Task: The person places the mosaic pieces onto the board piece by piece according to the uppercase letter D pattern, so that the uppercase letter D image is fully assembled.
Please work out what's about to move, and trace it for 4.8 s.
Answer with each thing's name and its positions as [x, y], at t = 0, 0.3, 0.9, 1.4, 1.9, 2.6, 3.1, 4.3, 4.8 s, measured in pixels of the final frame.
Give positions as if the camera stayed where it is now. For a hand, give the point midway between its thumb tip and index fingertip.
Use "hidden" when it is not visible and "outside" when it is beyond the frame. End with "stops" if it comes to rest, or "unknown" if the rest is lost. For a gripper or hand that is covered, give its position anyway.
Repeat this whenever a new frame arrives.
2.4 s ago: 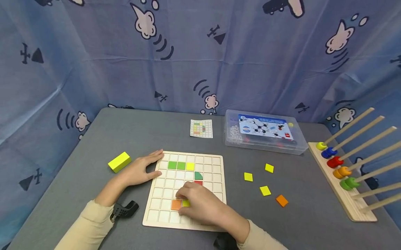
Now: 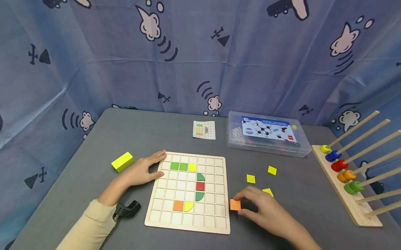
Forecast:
orange square tile: [235, 205] [200, 207] [171, 204] [168, 204] stops
yellow square tile: [268, 192] [268, 192] [268, 192] [268, 192] [268, 192] [268, 192] [266, 191] [201, 190] [173, 193]
right hand: [242, 206] [209, 207] [179, 203] [175, 205] [194, 197] [262, 185] [272, 192] [210, 191] [183, 193]

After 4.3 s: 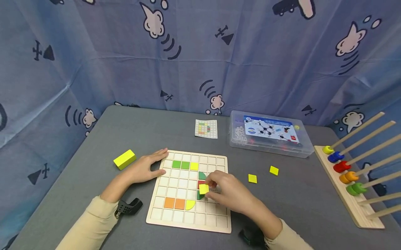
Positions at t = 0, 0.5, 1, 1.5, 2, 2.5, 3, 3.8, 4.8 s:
yellow square tile: [204, 189] [175, 191] [171, 192] stops
yellow square tile: [253, 178] [253, 178] [253, 178] [253, 178] [253, 178] [252, 178] [251, 175] [209, 180] [173, 182]
right hand: [212, 190] [185, 192] [180, 194] [192, 185] [240, 175] [258, 179] [256, 176] [215, 181] [180, 183]

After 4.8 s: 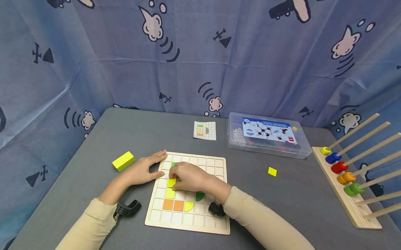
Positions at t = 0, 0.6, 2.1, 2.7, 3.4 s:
yellow square tile: [272, 172] [272, 172] [273, 171] [258, 169] [199, 175]
right hand: [179, 184] [186, 180] [277, 172] [263, 169] [206, 176]

